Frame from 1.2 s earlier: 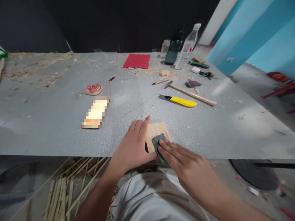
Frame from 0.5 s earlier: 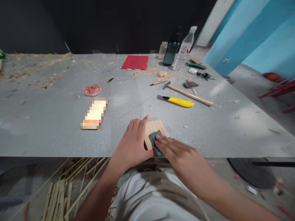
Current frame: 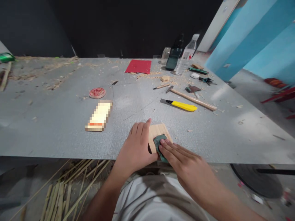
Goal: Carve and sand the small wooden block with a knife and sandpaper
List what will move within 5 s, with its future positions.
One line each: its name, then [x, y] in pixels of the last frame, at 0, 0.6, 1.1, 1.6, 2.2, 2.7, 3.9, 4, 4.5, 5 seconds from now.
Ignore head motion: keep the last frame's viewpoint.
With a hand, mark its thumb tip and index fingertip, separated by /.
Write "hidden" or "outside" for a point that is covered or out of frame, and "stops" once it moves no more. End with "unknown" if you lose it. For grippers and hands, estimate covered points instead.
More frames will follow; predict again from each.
green sandpaper piece: [161, 146] [160, 145] [156, 132] [154, 131] [159, 135] [157, 145] [164, 138] [158, 134] [163, 137] [167, 140]
left hand: [155, 148]/[153, 121] [155, 148]/[153, 121] [159, 149]/[153, 120] [158, 149]/[154, 120] [160, 151]/[152, 119] [153, 148]/[152, 117] [161, 152]/[152, 117] [159, 151]/[152, 118] [161, 152]/[154, 119] [162, 154]/[153, 120]
right hand: [178, 158]/[159, 146] [179, 159]/[158, 145] [166, 145]/[154, 134] [164, 142]/[153, 132] [170, 142]/[157, 133] [165, 154]/[155, 144] [176, 147]/[162, 139] [167, 144]/[157, 136] [179, 150]/[160, 138] [186, 153]/[163, 141]

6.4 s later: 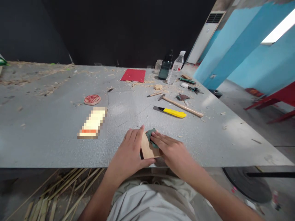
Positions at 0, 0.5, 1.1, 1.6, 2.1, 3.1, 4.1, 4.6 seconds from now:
green sandpaper piece: [152, 138] [158, 147] [161, 146] [147, 153] [151, 149] [151, 148] [150, 135] [152, 140]
left hand: [154, 158]/[147, 126] [154, 159]/[147, 126] [153, 159]/[147, 126] [144, 155]/[148, 126] [119, 131]/[110, 110] [114, 125]/[105, 109] [151, 156]/[144, 123] [150, 155]/[145, 125]
right hand: [165, 151]/[151, 139] [173, 157]/[155, 147] [177, 159]/[157, 148] [158, 166]/[143, 156] [169, 161]/[150, 152] [167, 159]/[150, 151] [162, 149]/[147, 138] [165, 150]/[148, 139]

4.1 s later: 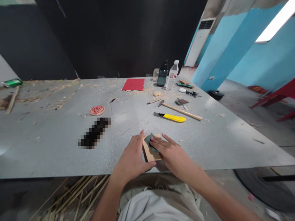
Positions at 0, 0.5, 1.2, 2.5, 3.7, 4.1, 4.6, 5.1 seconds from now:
green sandpaper piece: [151, 142] [154, 146] [150, 142] [149, 155] [155, 155] [154, 146] [149, 137] [167, 151]
left hand: [154, 162]/[145, 131] [153, 161]/[146, 132] [154, 159]/[145, 133] [145, 158]/[143, 130] [152, 159]/[144, 131] [151, 159]/[144, 137] [152, 159]/[147, 146] [158, 162]/[143, 140]
right hand: [164, 154]/[149, 145] [167, 156]/[150, 146] [159, 153]/[148, 144] [161, 168]/[145, 159] [171, 166]/[152, 154] [166, 158]/[151, 148] [161, 147]/[148, 139] [186, 163]/[163, 149]

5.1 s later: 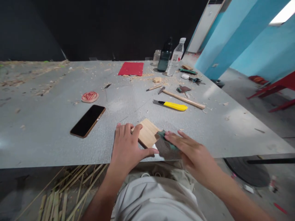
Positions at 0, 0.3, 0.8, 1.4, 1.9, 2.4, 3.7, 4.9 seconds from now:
small square wooden block: [147, 133] [150, 135] [152, 133] [149, 133] [147, 131] [144, 127] [148, 141] [148, 140]
green sandpaper piece: [167, 139] [167, 132] [161, 128] [151, 124] [154, 134] [168, 121] [163, 147] [177, 119]
left hand: [157, 150]/[141, 127] [155, 148]/[145, 134] [152, 144]/[152, 131] [151, 143]/[148, 137] [148, 141]/[147, 135] [137, 140]/[147, 131] [151, 155]/[152, 143] [94, 118]/[123, 106]
right hand: [186, 151]/[163, 137] [182, 140]/[163, 127] [173, 135]/[156, 124] [163, 131]/[150, 125] [172, 144]/[150, 136] [179, 125]/[162, 114] [181, 159]/[159, 152] [172, 123]/[168, 107]

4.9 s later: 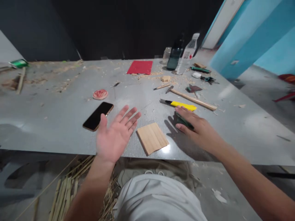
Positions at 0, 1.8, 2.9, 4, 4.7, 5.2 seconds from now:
small square wooden block: [153, 138] [153, 138] [150, 132] [149, 105] [152, 108] [159, 110]
yellow utility knife: [179, 105] [179, 105] [174, 104] [175, 105] [168, 114] [201, 86]
right hand: [178, 124]/[174, 108] [202, 79]/[205, 60] [172, 105]/[173, 101] [171, 106]/[168, 108] [165, 115]/[163, 117] [197, 85]/[187, 87]

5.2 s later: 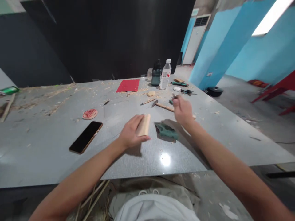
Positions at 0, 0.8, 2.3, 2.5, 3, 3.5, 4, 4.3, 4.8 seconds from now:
small square wooden block: [144, 125] [136, 123] [137, 125] [141, 124] [130, 122] [128, 120] stops
yellow utility knife: [177, 100] [151, 127] [150, 130] [153, 126] [164, 107] [164, 110] [164, 111] stops
left hand: [151, 145]/[147, 119] [146, 137]/[137, 114] [143, 142]/[140, 115] [148, 143]/[145, 118] [123, 119]/[137, 115] [111, 108]/[135, 112] [111, 108]/[135, 112] [110, 108]/[134, 111] [109, 108]/[136, 113]
right hand: [171, 100]/[166, 102] [147, 129]/[148, 130] [147, 133]/[147, 133] [147, 126]/[149, 126] [161, 107]/[162, 110] [160, 111]/[161, 114] [160, 111]/[160, 114] [160, 112]/[160, 116] [159, 113]/[161, 117]

